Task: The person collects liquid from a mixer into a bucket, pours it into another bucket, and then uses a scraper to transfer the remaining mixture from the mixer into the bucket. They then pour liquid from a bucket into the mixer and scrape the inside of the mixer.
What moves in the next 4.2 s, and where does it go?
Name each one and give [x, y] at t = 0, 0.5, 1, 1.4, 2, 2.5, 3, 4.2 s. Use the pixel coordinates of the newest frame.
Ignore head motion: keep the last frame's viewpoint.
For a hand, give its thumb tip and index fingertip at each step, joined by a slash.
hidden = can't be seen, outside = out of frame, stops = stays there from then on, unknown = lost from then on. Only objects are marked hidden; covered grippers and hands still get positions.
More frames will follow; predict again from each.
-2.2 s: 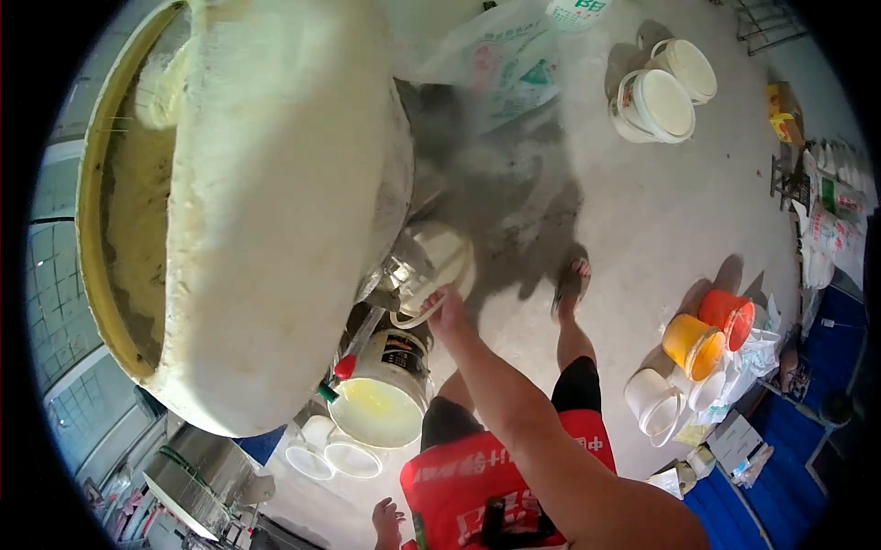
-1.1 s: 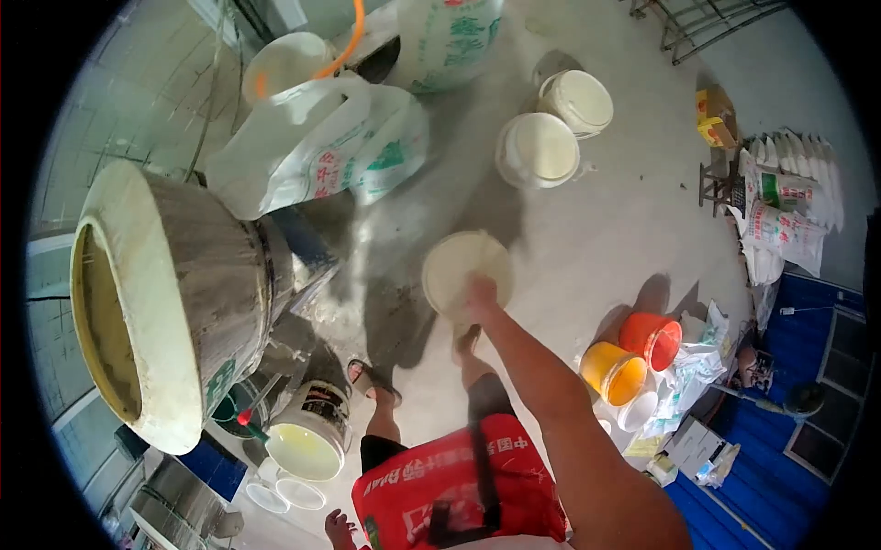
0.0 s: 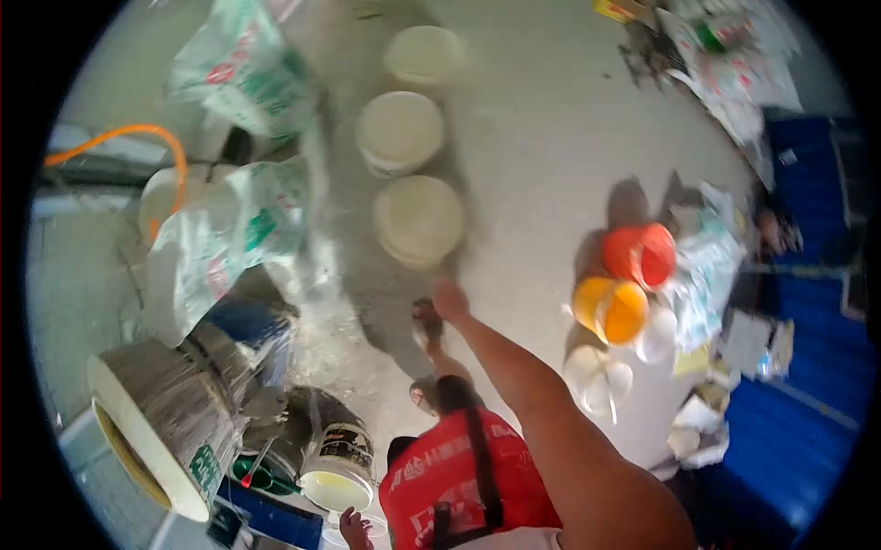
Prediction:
white plastic bucket with handle: [597, 379] [597, 379] [603, 383] [554, 386] [360, 396] [307, 397] [309, 392] [303, 400]
left hand: [357, 515]/[351, 509] [392, 527]/[387, 522] [446, 523]/[438, 517] [449, 541]/[442, 533] outside outside/[417, 547] [414, 549]/[413, 545] outside
right hand: [432, 291]/[433, 282] [588, 412]/[595, 404] [604, 401]/[604, 400] [572, 416]/[575, 403] [355, 400]/[358, 396] [318, 400]/[319, 398] [329, 396]/[330, 395] [421, 431]/[425, 424]

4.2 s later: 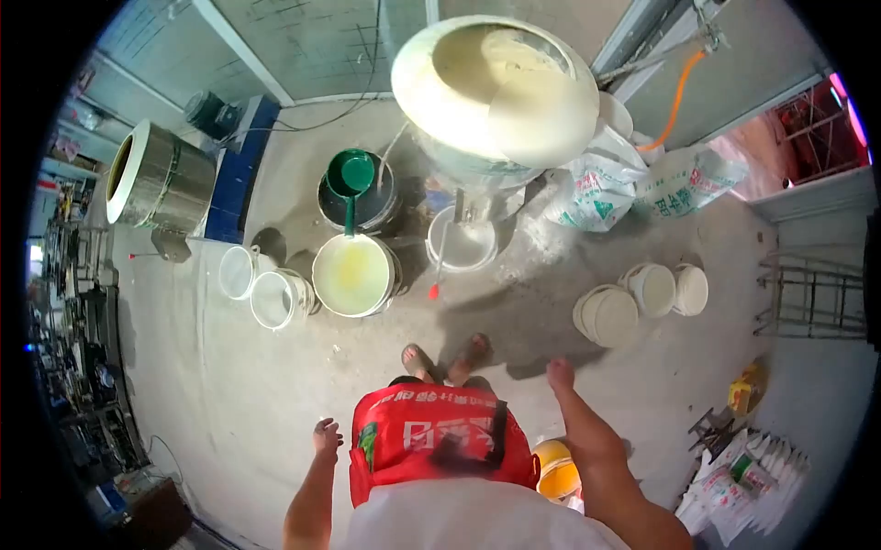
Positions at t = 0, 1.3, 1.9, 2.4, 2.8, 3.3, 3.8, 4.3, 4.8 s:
left hand: [335, 427]/[332, 422] [315, 404]/[314, 396] [315, 414]/[316, 408] stops
right hand: [551, 365]/[553, 367] [547, 380]/[549, 377] [547, 398]/[549, 395] [537, 403]/[538, 399] [541, 399]/[536, 402] [542, 398]/[542, 396] [533, 411]/[534, 409] [541, 401]/[542, 397] [541, 401]/[541, 399]

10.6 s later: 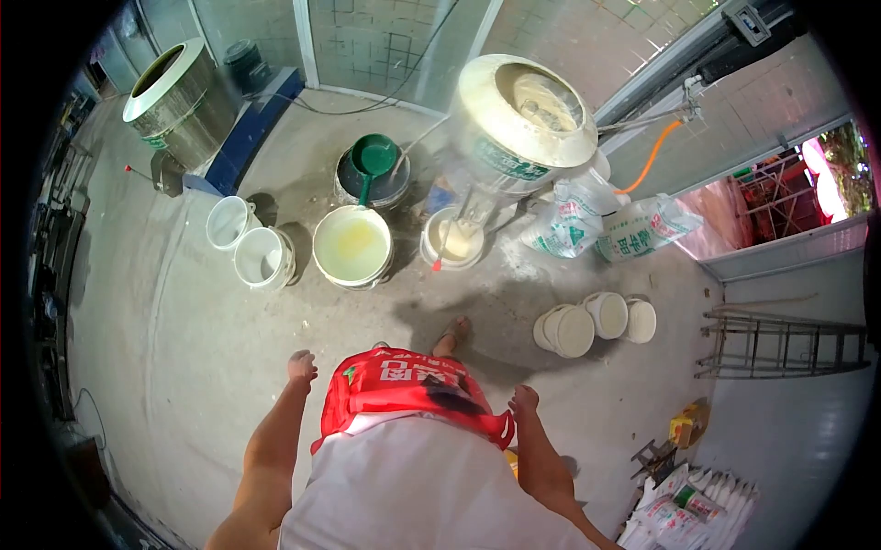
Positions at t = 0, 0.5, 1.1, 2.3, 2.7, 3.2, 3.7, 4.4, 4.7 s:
left hand: [312, 357]/[311, 352] [312, 355]/[311, 350] [313, 355]/[311, 351] [312, 355]/[310, 351] [311, 355]/[309, 350] [311, 353]/[309, 348] [311, 352]/[310, 348] [334, 341]/[333, 338] [360, 344]/[356, 341]
right hand: [511, 389]/[515, 385] [514, 388]/[516, 385] [515, 391]/[517, 387] [515, 391]/[516, 387] [514, 390]/[516, 386] [516, 389]/[516, 385] [513, 388]/[516, 384] [537, 320]/[538, 319] [558, 280]/[555, 282]

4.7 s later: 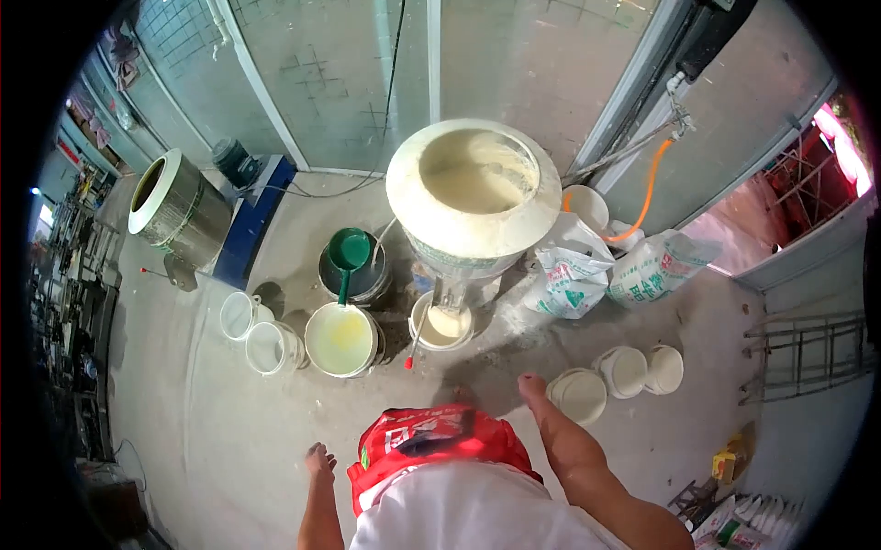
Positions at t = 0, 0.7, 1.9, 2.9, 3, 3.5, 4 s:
left hand: [323, 447]/[322, 443] [331, 442]/[330, 440] [349, 463]/[347, 460] stops

